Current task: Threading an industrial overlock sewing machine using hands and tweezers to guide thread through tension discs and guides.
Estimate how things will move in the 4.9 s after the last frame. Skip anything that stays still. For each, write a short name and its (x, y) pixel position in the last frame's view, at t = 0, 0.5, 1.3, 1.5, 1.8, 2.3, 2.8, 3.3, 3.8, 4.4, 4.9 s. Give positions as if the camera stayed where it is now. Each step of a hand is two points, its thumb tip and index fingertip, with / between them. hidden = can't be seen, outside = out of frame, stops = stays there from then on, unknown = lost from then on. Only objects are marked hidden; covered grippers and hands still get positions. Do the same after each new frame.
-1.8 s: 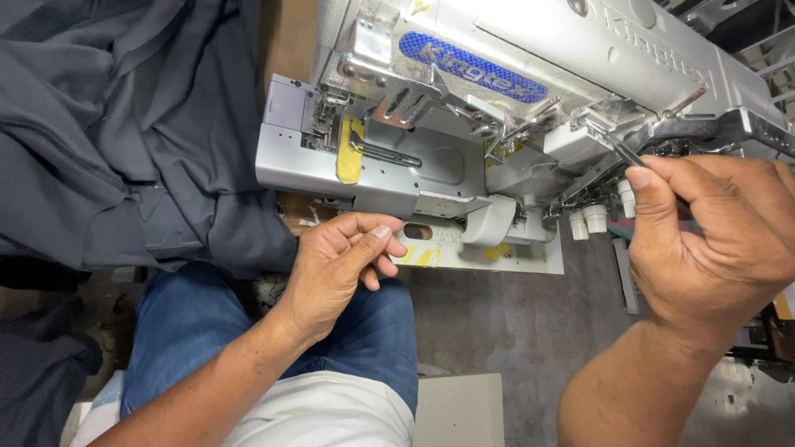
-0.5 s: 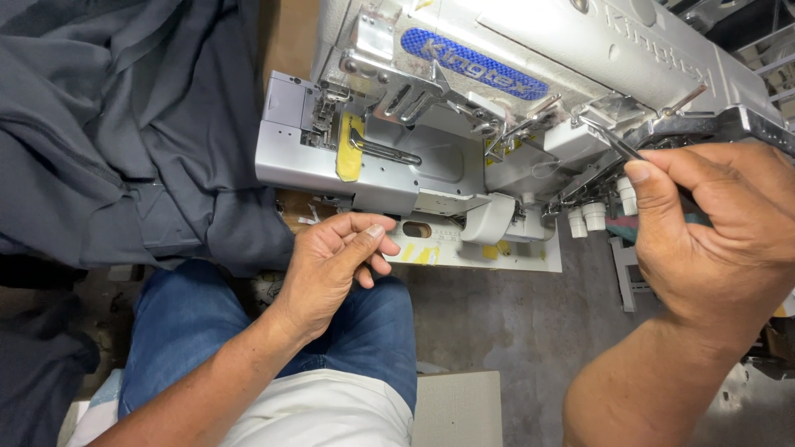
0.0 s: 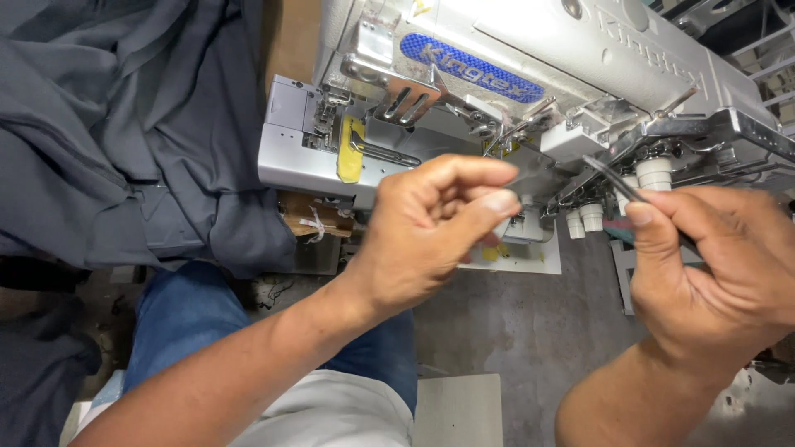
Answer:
metal tweezers: (635, 196) (637, 201) (638, 159) (634, 157) (632, 156) (629, 156) (627, 155) (644, 147) (669, 136) (660, 138) (702, 123)
left hand: (505, 203)/(513, 174) (576, 165)/(582, 160) (530, 194)/(563, 122) (523, 193)/(563, 121) (517, 194)/(563, 121) (515, 195)/(562, 122) (514, 194)/(562, 122) (502, 205)/(549, 149) (425, 231)/(460, 215) (391, 239)/(425, 223) (473, 221)/(474, 177)
right hand: (638, 184)/(649, 190) (646, 191)/(651, 197) (645, 152)/(657, 159) (640, 150)/(652, 158) (637, 149)/(649, 158) (636, 148)/(646, 158) (630, 147)/(641, 155) (648, 146)/(661, 141) (650, 134)/(662, 130) (648, 136)/(655, 135) (719, 126)/(726, 142)

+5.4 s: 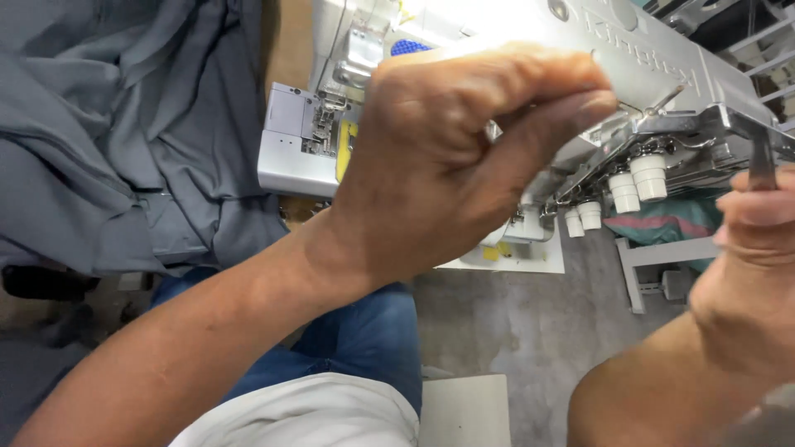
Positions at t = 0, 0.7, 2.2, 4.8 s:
metal tweezers: (761, 168) (583, 222) hidden hidden
left hand: (609, 108)/(604, 107) (424, 339)/(425, 354) (289, 200)/(248, 172) unknown
right hand: (774, 211)/(728, 192) (543, 235)/(525, 202) (532, 236)/(537, 274) unknown

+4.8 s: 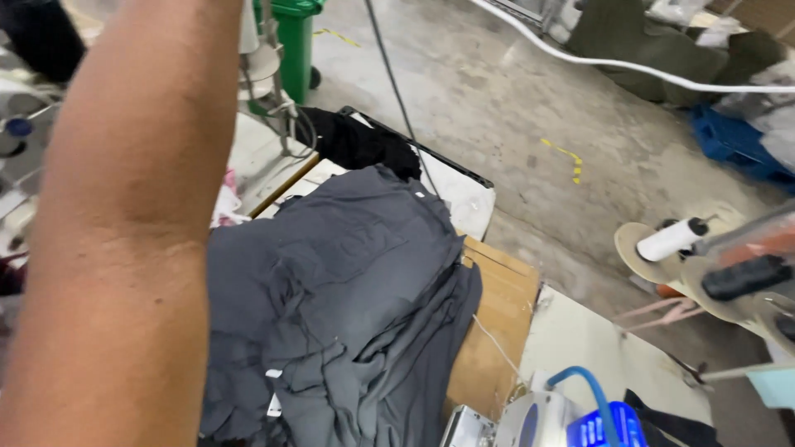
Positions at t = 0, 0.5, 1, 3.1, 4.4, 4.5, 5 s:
thin sewing thread: hidden hidden hidden (540, 443) outside outside outside

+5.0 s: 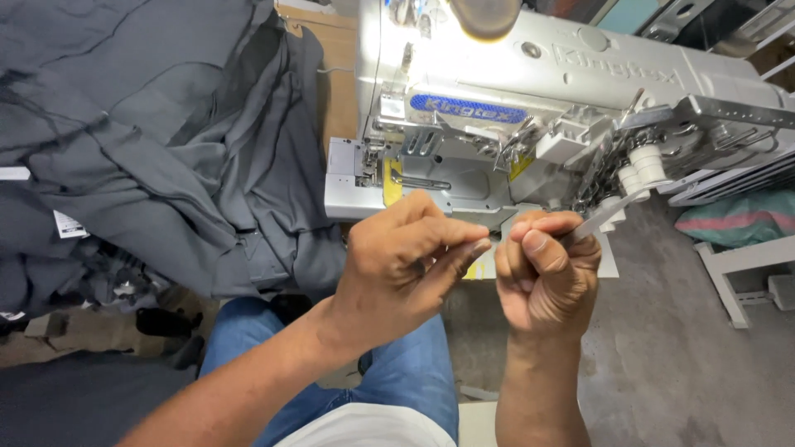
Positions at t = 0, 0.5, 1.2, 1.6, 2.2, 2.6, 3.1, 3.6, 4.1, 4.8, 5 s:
metal tweezers: (591, 223) (594, 199) (552, 184) (571, 208) (580, 238) (582, 214) (588, 206) (598, 128) (593, 131) (597, 131) (600, 128)
thin sewing thread: (499, 231) hidden hidden (467, 202) (513, 192) (498, 160) (520, 182) (552, 130) stops
left hand: (480, 246)/(482, 235) (475, 252)/(482, 242) (451, 238)/(451, 235) (446, 208)/(441, 222) (511, 218)/(498, 231) (517, 196)/(511, 212) (507, 181)/(506, 197) (527, 184)/(527, 116) (527, 191)/(537, 118) stops
right hand: (529, 238)/(536, 229) (523, 221)/(526, 219) (491, 201)/(491, 206) (504, 204)/(508, 208) (517, 226)/(516, 212) (525, 209)/(522, 178) (532, 184)/(528, 199) (573, 115)/(575, 148) (568, 120)/(566, 143) (570, 119)/(565, 132) (569, 120)/(565, 128)

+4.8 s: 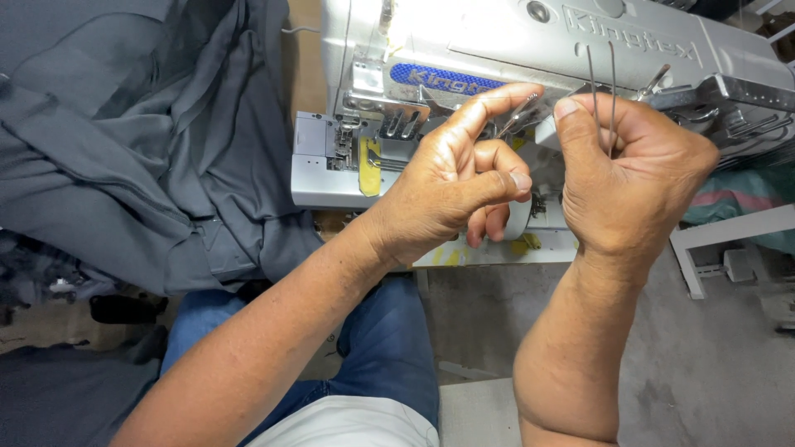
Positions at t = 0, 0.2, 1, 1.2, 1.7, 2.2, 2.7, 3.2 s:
left hand: (529, 182)/(535, 91) (531, 182)/(535, 93) (529, 183)/(533, 92) (532, 185)/(536, 93) (532, 186)/(537, 93) (529, 187)/(535, 93) (528, 184)/(533, 89) (499, 121)/(513, 93)
right hand: (573, 97)/(566, 111) (573, 98)/(566, 107) (571, 97)/(564, 108) (574, 97)/(566, 107) (576, 98)/(567, 118) (576, 100)/(566, 117) (569, 95)/(560, 122) (570, 94)/(575, 144)

